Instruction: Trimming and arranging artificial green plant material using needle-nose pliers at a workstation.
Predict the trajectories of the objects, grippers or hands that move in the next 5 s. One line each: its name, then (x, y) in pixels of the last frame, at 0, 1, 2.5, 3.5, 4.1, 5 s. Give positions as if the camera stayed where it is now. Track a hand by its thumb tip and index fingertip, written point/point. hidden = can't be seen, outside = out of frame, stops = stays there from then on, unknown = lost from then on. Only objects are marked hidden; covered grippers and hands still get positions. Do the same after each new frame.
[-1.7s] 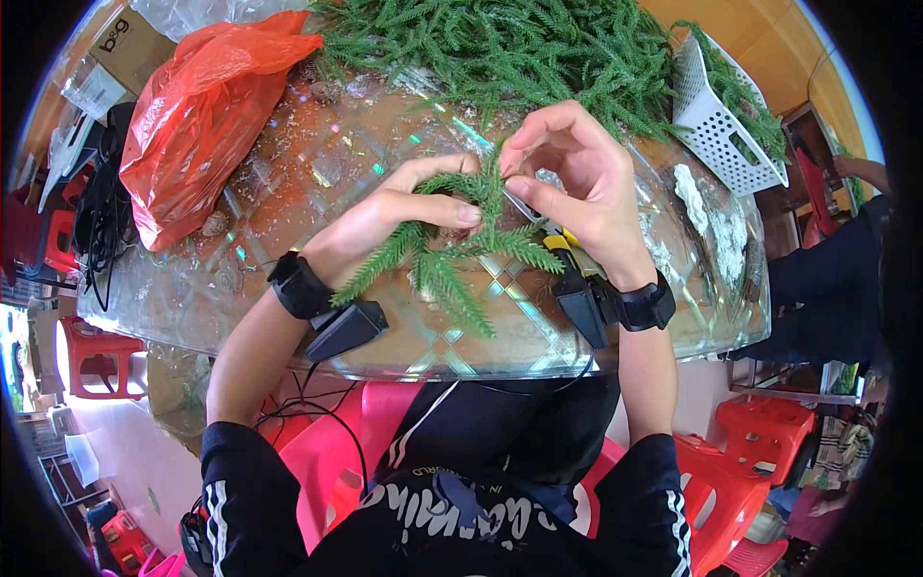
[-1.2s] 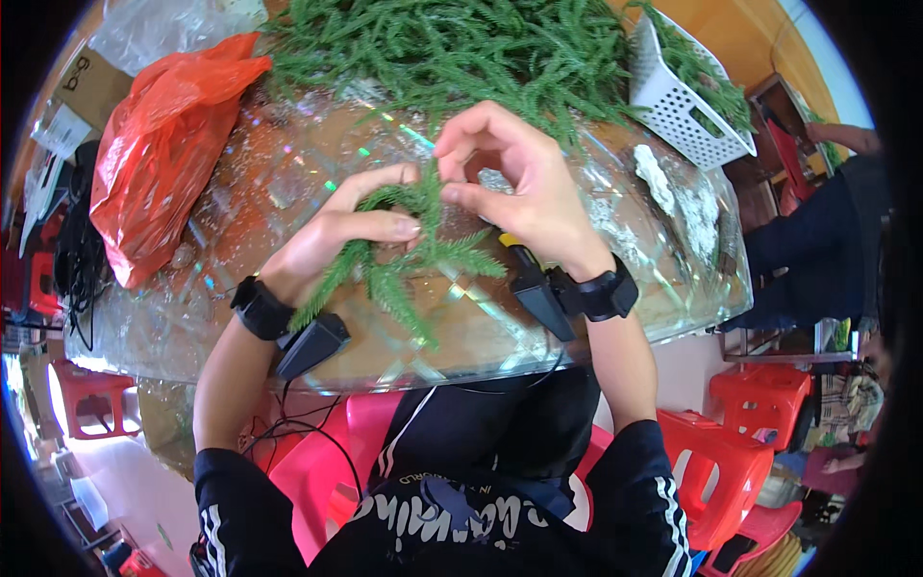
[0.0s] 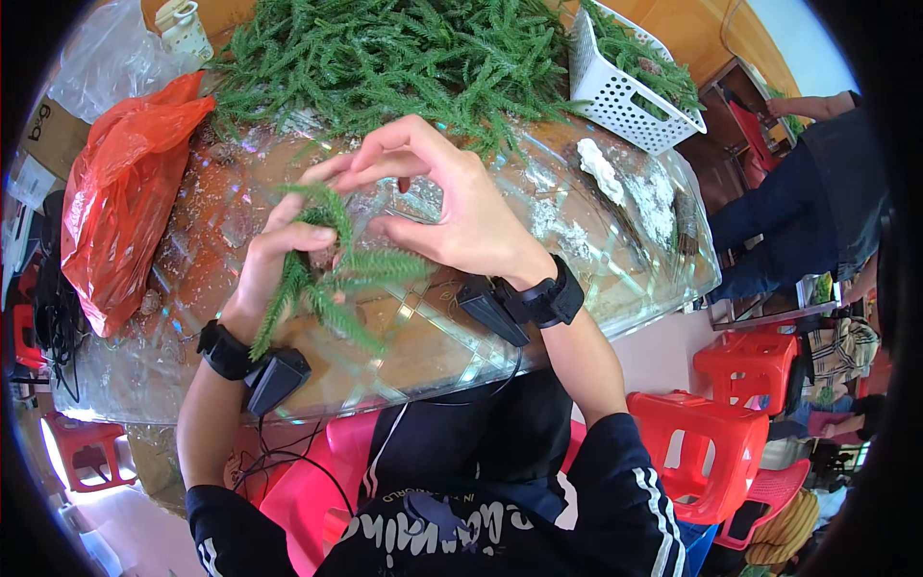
green pine sprig with pine cone: (323, 260) (339, 274) (349, 269) (321, 253) (340, 222) (345, 226)
left hand: (326, 237)/(345, 167) (345, 253)/(366, 222) (362, 241)/(355, 195) (308, 173)/(350, 172) (351, 225)/(330, 193) (343, 209)/(333, 182)
right hand: (378, 221)/(366, 163) (382, 236)/(376, 187) (384, 219)/(404, 160) (389, 205)/(428, 197) (379, 189)/(427, 177) (388, 199)/(396, 182)

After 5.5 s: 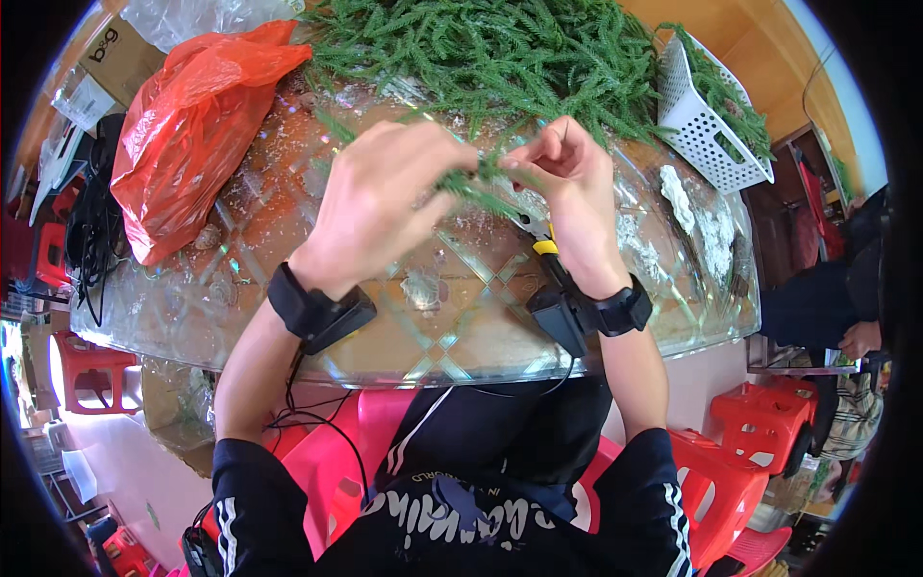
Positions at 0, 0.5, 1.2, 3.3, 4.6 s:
green pine sprig with pine cone: (464, 182) (454, 200) (457, 202) (445, 165) (448, 203)
yellow and black needle-nose pliers: (547, 239) (547, 239) (547, 239) (544, 237) (587, 221)
left hand: (450, 190)/(457, 159) (433, 187)/(444, 155) (454, 187)/(447, 159) (446, 177)/(430, 147) (447, 170)/(452, 166)
right hand: (513, 158)/(539, 150) (508, 191)/(511, 177) (504, 195)/(520, 191) (552, 254)/(569, 239) (599, 259)/(621, 239)

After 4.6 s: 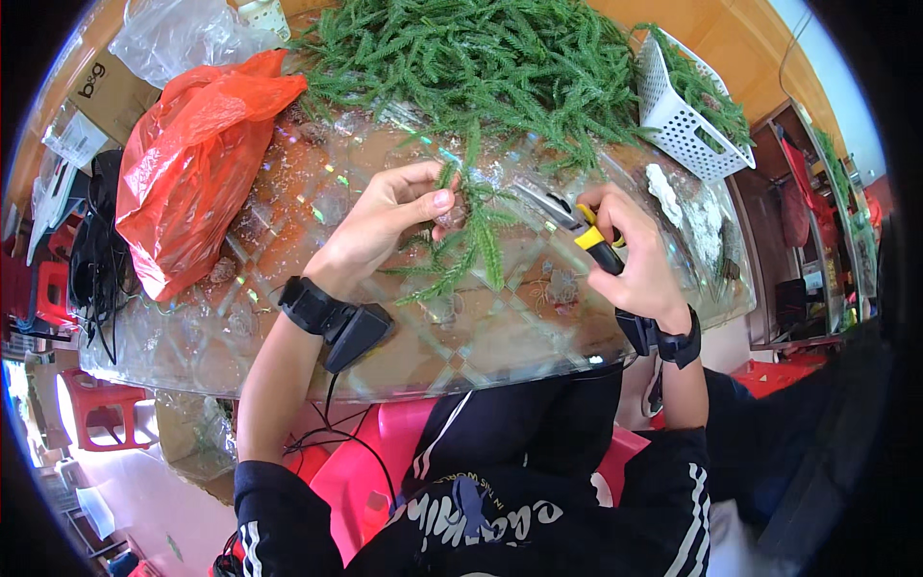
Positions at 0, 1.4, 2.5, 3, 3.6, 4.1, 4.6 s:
green pine sprig with pine cone: (459, 224) (457, 235) (452, 253) (452, 253) (462, 241) (463, 200) (455, 237)
yellow and black needle-nose pliers: (584, 228) (592, 262) (574, 275) (576, 274) (578, 262) (574, 238) (578, 267)
left hand: (456, 195)/(457, 188) (458, 204)/(464, 197) (459, 219)/(474, 232) (459, 214)/(473, 233) (467, 214)/(474, 206) (456, 186)/(445, 165) (459, 202)/(466, 197)
right hand: (598, 261)/(615, 242) (612, 296)/(631, 277) (595, 308)/(613, 289) (597, 305)/(613, 287) (592, 294)/(617, 278) (587, 279)/(610, 257) (591, 302)/(616, 281)

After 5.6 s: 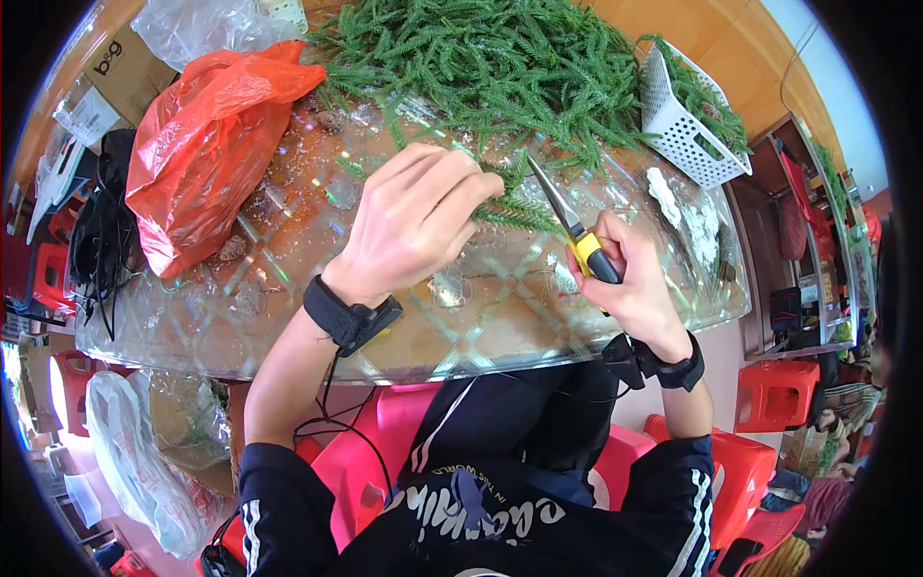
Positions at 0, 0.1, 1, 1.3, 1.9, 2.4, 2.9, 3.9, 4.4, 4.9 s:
green pine sprig with pine cone: (498, 202) (493, 197) (500, 194) (504, 199) (496, 223) (491, 191) (516, 205) (523, 224) (525, 238) (523, 242)
yellow and black needle-nose pliers: (584, 241) (585, 240) (608, 238) (610, 241) (597, 210) (628, 216) (633, 228) (642, 247) (643, 253) (639, 261)
left hand: (462, 199)/(482, 183) (456, 197)/(483, 183) (491, 177)/(495, 175) (494, 181)/(497, 178) (492, 194)/(501, 213) (486, 177)/(481, 177) (499, 198)/(502, 176) (499, 210)/(511, 194) (516, 216)/(513, 226) (518, 225)/(519, 218)
right hand: (588, 278)/(614, 259) (588, 278)/(613, 258) (623, 278)/(645, 258) (625, 278)/(648, 261) (625, 237)/(618, 226) (651, 248)/(653, 226) (658, 264)/(667, 240) (672, 283)/(673, 250) (663, 279)/(665, 253) (665, 292)/(661, 258)

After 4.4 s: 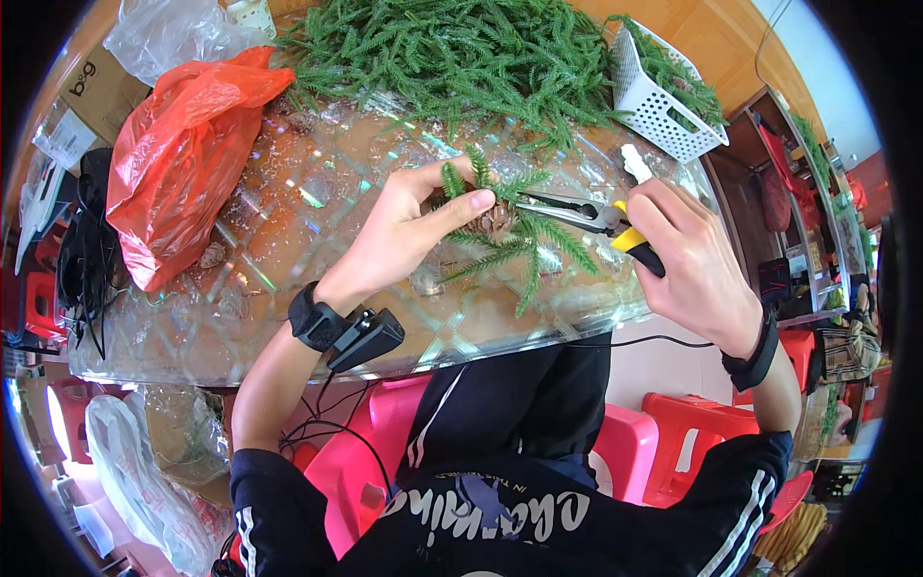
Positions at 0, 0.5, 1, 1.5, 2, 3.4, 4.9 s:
green pine sprig with pine cone: (498, 219) (497, 224) (495, 236) (490, 242) (498, 240) (503, 239) (679, 33)
yellow and black needle-nose pliers: (620, 225) (616, 235) (614, 255) (623, 251) (613, 254) (617, 253) (708, 56)
left hand: (487, 197)/(485, 208) (490, 207)/(491, 201) (492, 216)/(502, 204) (483, 222)/(494, 216) (491, 219)/(500, 217) (493, 215)/(507, 209) (464, 180)/(473, 145)
right hand: (644, 250)/(642, 222) (647, 264)/(640, 230) (645, 280)/(643, 258) (629, 280)/(627, 260) (625, 287)/(625, 267) (637, 290)/(655, 270) (695, 66)/(698, 78)

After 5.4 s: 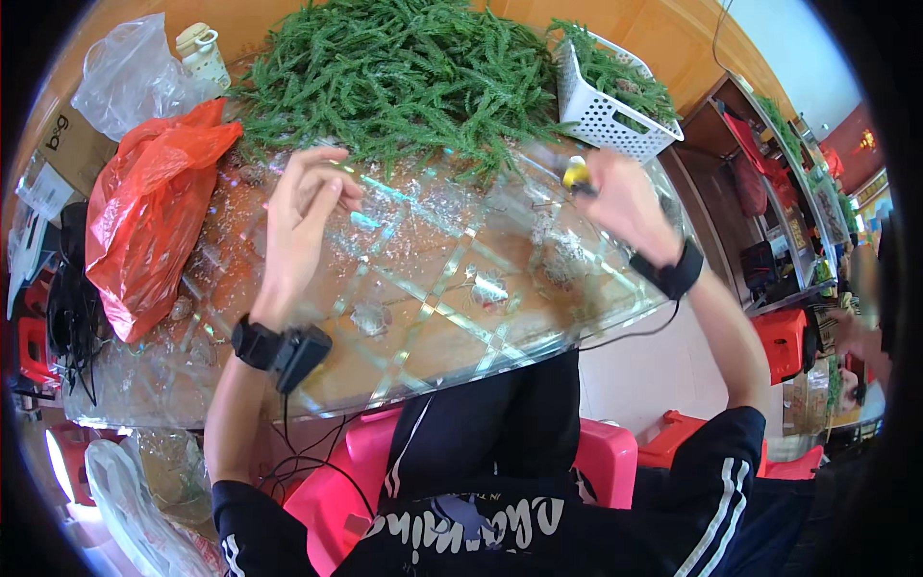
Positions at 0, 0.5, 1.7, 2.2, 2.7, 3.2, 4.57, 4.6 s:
yellow and black needle-nose pliers: (574, 175) (512, 270) (490, 276) (490, 276) (490, 276) (490, 276) hidden hidden
bunch of green pine sprigs: hidden hidden (442, 63) (474, 90) (395, 145) (362, 171) (349, 188) (349, 188)
left hand: (345, 186)/(349, 160) (319, 191)/(331, 187) (324, 200)/(329, 191) (331, 204)/(336, 198) (330, 190)/(346, 179) (330, 194)/(334, 171) (326, 196)/(322, 159) (326, 197)/(322, 158)
right hand: (583, 190)/(603, 186) (527, 298)/(550, 284) (458, 69)/(464, 58) (492, 74)/(497, 63) (449, 165)/(427, 151) (419, 205)/(390, 191) (371, 207)/(350, 186) (371, 206)/(351, 184)

